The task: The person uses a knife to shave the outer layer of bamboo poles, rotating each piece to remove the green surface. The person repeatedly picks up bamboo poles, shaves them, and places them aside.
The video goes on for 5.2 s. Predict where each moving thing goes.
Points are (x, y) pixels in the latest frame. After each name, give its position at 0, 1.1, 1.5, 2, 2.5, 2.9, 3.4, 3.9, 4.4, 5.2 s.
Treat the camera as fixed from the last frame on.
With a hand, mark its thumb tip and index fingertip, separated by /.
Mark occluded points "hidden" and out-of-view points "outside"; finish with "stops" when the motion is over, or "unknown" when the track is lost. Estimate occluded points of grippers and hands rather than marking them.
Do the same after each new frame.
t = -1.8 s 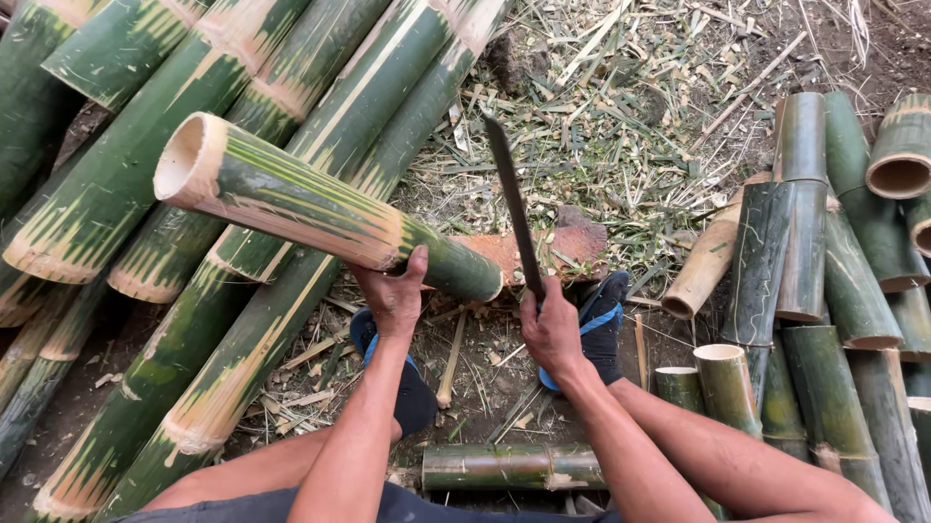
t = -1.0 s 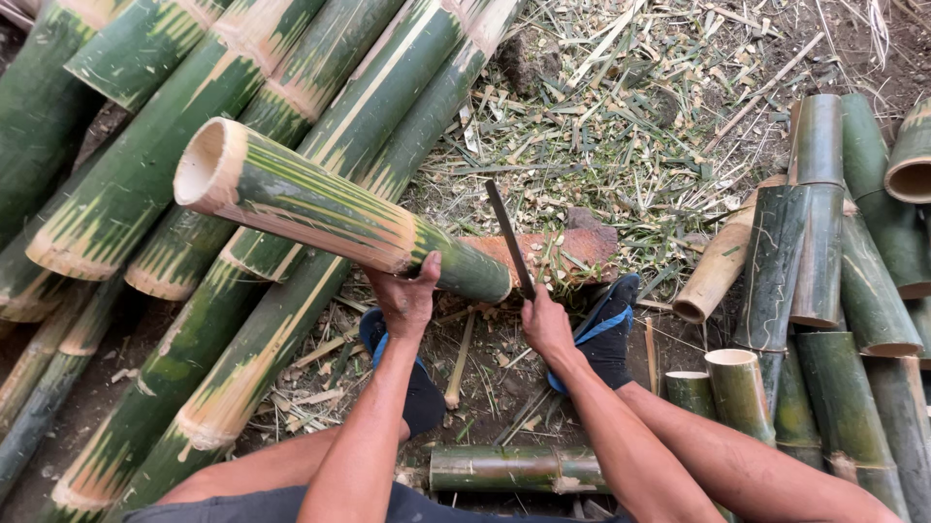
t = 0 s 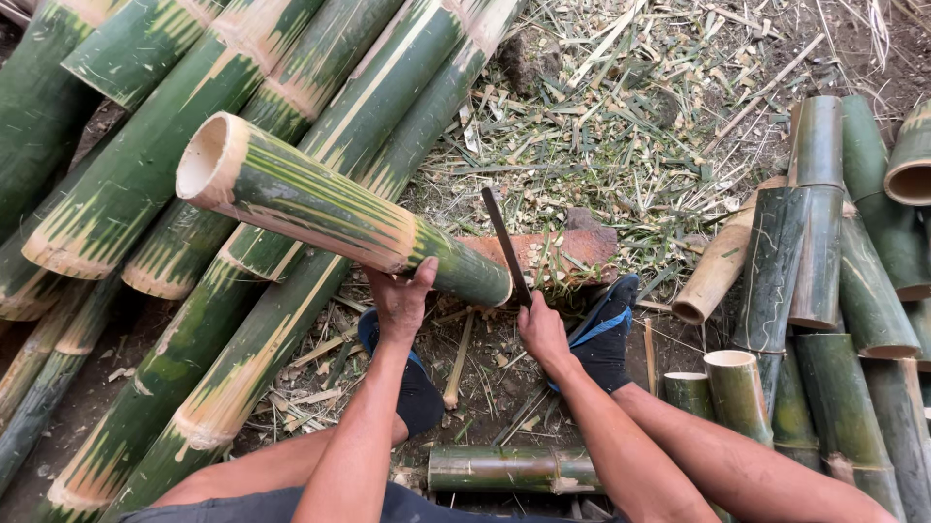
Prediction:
striped green bamboo tube: (346, 219) (332, 226) (336, 224) (334, 230) (331, 232) (336, 231) (344, 229) (345, 224) (341, 230) (338, 230)
machete with blue handle: (511, 256) (506, 232) (520, 210) (512, 223) (510, 265) (519, 227) (503, 236) stops
left hand: (432, 265)/(370, 235) (423, 259)/(367, 235) (425, 263)/(382, 235) (425, 270)/(385, 241) (415, 264)/(356, 237) (427, 262)/(367, 239) (434, 262)/(375, 238) (433, 268)/(390, 239) (430, 267)/(388, 242) (429, 262)/(368, 237)
right hand: (521, 307)/(531, 303) (515, 296)/(520, 293) (526, 283)/(536, 280) (525, 290)/(534, 287) (521, 313)/(532, 309) (522, 291)/(531, 288) (519, 298)/(525, 291) (521, 294)/(527, 292) (523, 297)/(529, 293) (519, 292)/(528, 285)

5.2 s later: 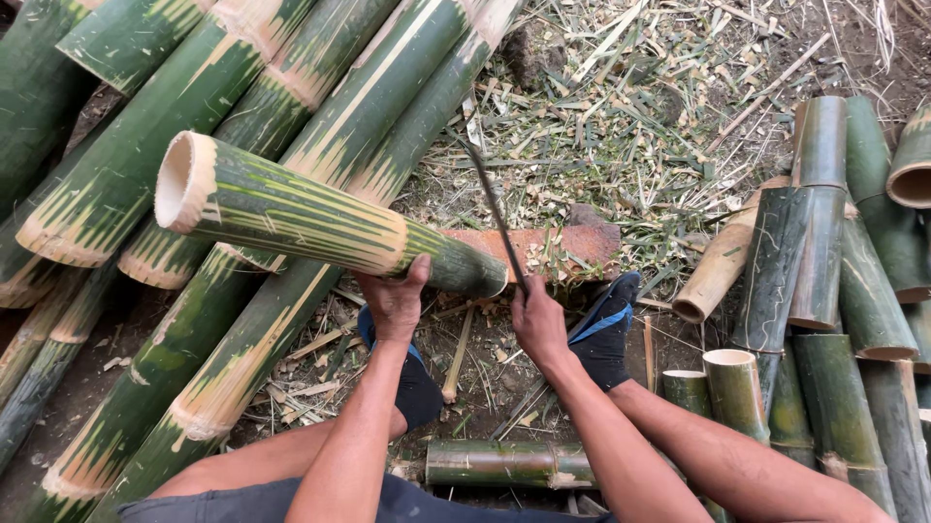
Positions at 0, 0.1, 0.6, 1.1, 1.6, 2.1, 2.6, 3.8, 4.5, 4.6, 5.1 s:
machete with blue handle: (502, 231) (503, 238) (513, 244) (497, 239) (508, 256) (519, 211) (508, 211) (504, 246) (498, 244) (513, 252) (516, 250)

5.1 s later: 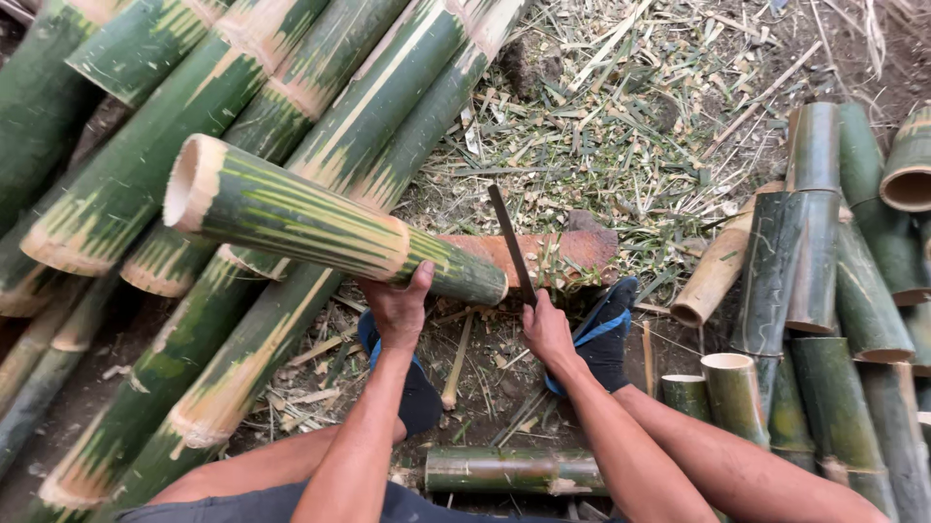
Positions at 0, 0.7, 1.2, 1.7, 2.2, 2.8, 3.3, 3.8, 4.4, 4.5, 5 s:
striped green bamboo tube: (339, 232) (338, 237) (341, 237) (358, 242) (544, 256) (839, 300) outside outside outside stops
machete with blue handle: (516, 254) (513, 235) (516, 242) (519, 276) (550, 313) stops
dark green scratched bamboo tube: (765, 301) (765, 301) (765, 301) (765, 301) (765, 301) (765, 301) (765, 301) (765, 301) (765, 301) (765, 301) (784, 306)
left hand: (426, 267)/(369, 241) (429, 275)/(409, 252) (428, 278)/(399, 247) (436, 281)/(402, 246) (571, 305)/(516, 245) (731, 362)/(712, 322) (786, 398)/(771, 363) (786, 412)/(771, 384) (757, 390)/(742, 365) (749, 386)/(732, 363) (727, 379)/(712, 356)
right hand: (526, 302)/(536, 298) (528, 293)/(537, 289) (530, 298)/(539, 292) (526, 331)/(538, 326) (529, 430)/(555, 356) (720, 403)/(721, 366) outside/(912, 393) outside (777, 360)/(801, 351) (774, 353)/(807, 342) (774, 353)/(822, 346)

